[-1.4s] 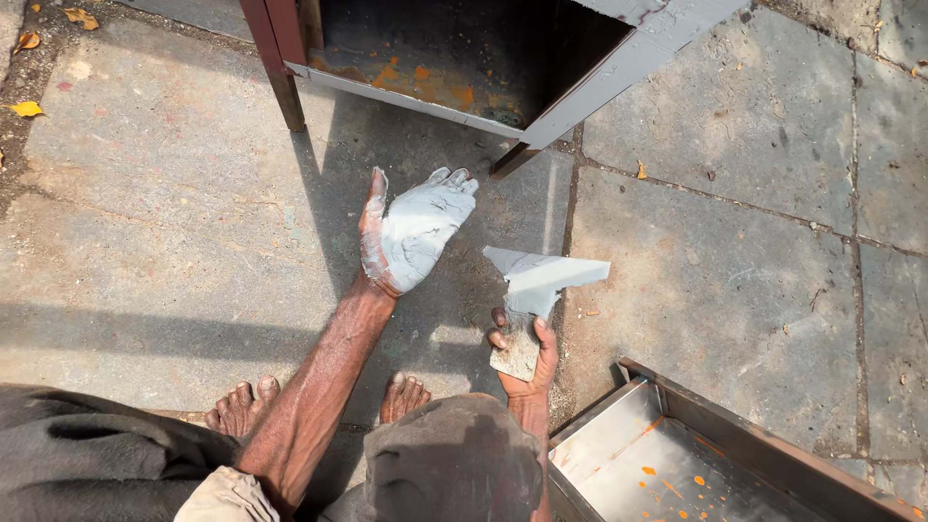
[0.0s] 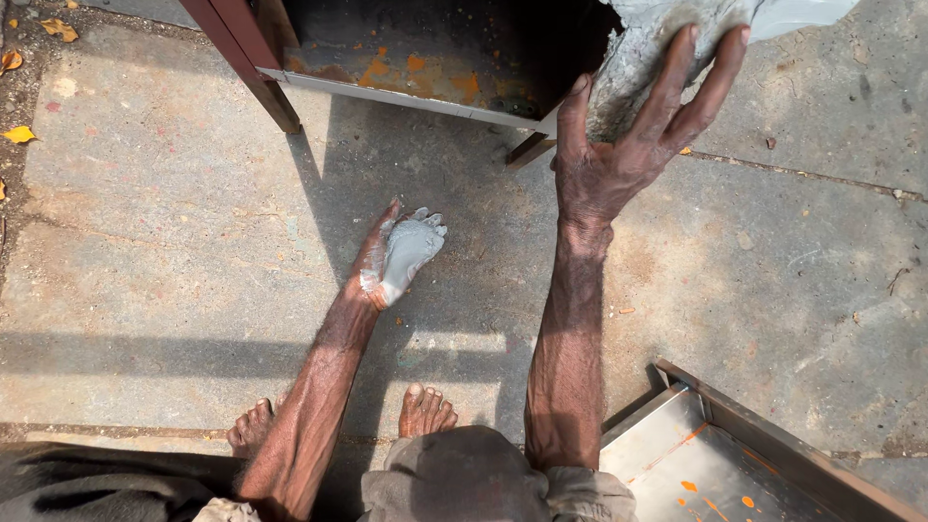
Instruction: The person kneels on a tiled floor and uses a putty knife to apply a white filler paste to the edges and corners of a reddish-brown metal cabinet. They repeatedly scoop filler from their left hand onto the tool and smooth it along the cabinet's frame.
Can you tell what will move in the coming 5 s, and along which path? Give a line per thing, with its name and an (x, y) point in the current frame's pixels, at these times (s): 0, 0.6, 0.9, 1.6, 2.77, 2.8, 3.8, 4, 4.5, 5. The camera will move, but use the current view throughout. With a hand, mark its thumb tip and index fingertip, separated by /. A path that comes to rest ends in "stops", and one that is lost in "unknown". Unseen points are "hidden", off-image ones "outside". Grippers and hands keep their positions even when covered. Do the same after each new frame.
wide putty knife coated in filler: (670, 43) (592, 257) (447, 273) (667, 52) (555, 298) (539, 292) (421, 140) (347, 62) (641, 120) (509, 277)
lump of white filler paste: (409, 251) (417, 225) (452, 209) (381, 214) (456, 256) (456, 253) (327, 219) (296, 230) (296, 227) (437, 238)
left hand: (392, 204)/(424, 214) (363, 175)/(439, 171) (380, 181)/(458, 169) (332, 170)/(391, 156) (405, 201)/(480, 200) (404, 201)/(476, 198) (274, 180)/(340, 154) (244, 183)/(313, 161) (226, 186)/(301, 165) (412, 191)/(467, 191)
right hand: (586, 72)/(680, 51) (628, 302)/(597, 247) (460, 325)/(484, 263) (577, 107)/(669, 74) (545, 339)/(536, 279) (517, 340)/(522, 278) (374, 192)/(422, 121) (306, 106)/(356, 53) (578, 165)/(665, 105) (525, 310)/(510, 263)

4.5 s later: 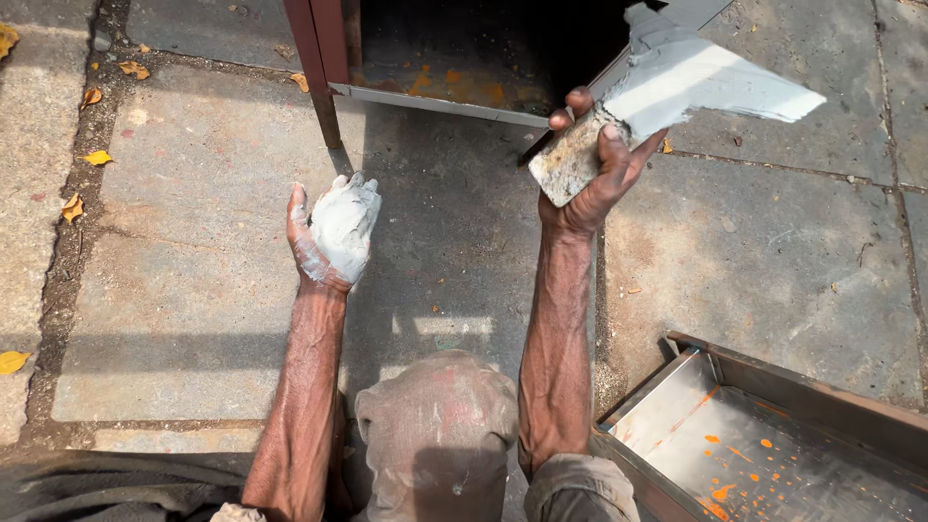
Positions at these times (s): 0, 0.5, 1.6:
wide putty knife coated in filler: (645, 101) (537, 254) (607, 192)
lump of white filler paste: (345, 225) (473, 223) (447, 238)
left hand: (291, 188)/(346, 172) (457, 178)/(493, 186) (393, 204)/(452, 192)
right hand: (601, 139)/(661, 91) (554, 280)/(536, 243) (605, 244)/(605, 183)

